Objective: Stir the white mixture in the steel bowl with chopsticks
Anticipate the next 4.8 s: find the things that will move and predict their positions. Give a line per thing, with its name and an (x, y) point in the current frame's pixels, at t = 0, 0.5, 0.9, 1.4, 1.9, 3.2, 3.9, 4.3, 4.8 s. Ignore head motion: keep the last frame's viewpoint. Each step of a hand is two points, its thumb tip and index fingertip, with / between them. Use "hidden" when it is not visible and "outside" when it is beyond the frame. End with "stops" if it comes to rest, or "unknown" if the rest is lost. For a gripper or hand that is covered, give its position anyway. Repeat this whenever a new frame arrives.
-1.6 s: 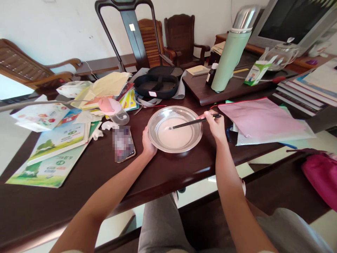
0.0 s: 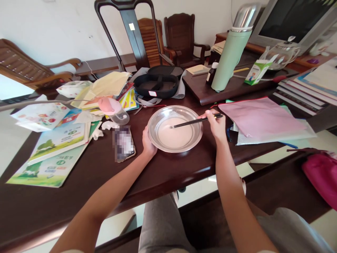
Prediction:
right hand: (206, 110)/(203, 120) (214, 107)/(209, 120) (212, 107)/(207, 120) (207, 109)/(205, 122) (201, 113)/(199, 122) (205, 110)/(204, 120) (203, 112)/(201, 121) stops

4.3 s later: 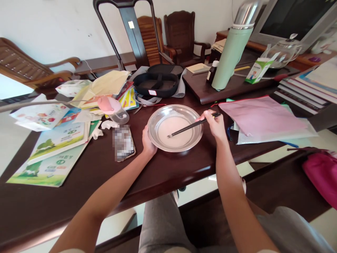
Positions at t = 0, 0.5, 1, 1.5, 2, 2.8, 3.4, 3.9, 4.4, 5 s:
pair of black chopsticks: (194, 125) (194, 122) (199, 119) (203, 122) (199, 125) (199, 124) (197, 120) (201, 122) (195, 125) (198, 120)
right hand: (204, 110)/(203, 121) (203, 111)/(202, 120) (210, 107)/(207, 118) (215, 104)/(210, 118) (210, 107)/(207, 120) (208, 107)/(206, 121) (207, 108)/(204, 119) (212, 106)/(208, 119) (205, 110)/(204, 121) (209, 107)/(207, 119)

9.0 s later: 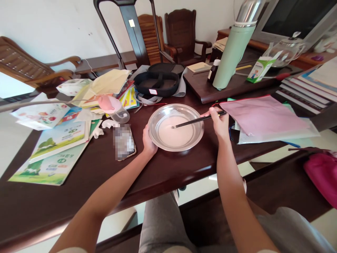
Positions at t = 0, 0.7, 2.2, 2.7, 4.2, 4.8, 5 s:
right hand: (210, 107)/(209, 119) (205, 110)/(205, 120) (209, 108)/(207, 120) (204, 111)/(203, 120) (219, 103)/(212, 118) (204, 111)/(204, 121) (217, 104)/(212, 118)

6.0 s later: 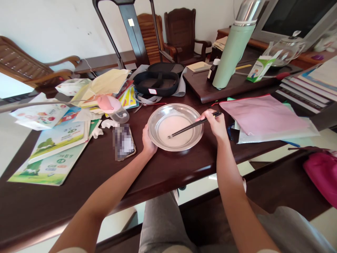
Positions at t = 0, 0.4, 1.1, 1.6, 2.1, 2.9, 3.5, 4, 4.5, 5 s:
pair of black chopsticks: (194, 125) (196, 125) (203, 124) (194, 124) (197, 121) (197, 121) (201, 125) (196, 127) (194, 123) (197, 120)
right hand: (205, 110)/(204, 121) (207, 109)/(206, 120) (214, 105)/(211, 119) (205, 110)/(205, 121) (207, 108)/(207, 119) (207, 109)/(205, 119) (212, 106)/(209, 119) (206, 109)/(205, 121) (203, 111)/(203, 121) (207, 108)/(205, 119)

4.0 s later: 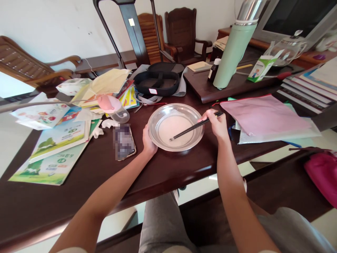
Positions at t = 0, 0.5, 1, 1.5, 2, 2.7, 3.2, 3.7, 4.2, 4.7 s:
pair of black chopsticks: (196, 126) (194, 123) (197, 120) (204, 121) (200, 125) (202, 120) (202, 124) (194, 125) (195, 122) (201, 120)
right hand: (207, 109)/(205, 121) (203, 111)/(203, 121) (208, 108)/(206, 119) (216, 104)/(211, 118) (211, 107)/(209, 120) (214, 105)/(210, 118) (213, 105)/(210, 119) (205, 110)/(205, 121) (205, 110)/(204, 119) (212, 106)/(208, 117)

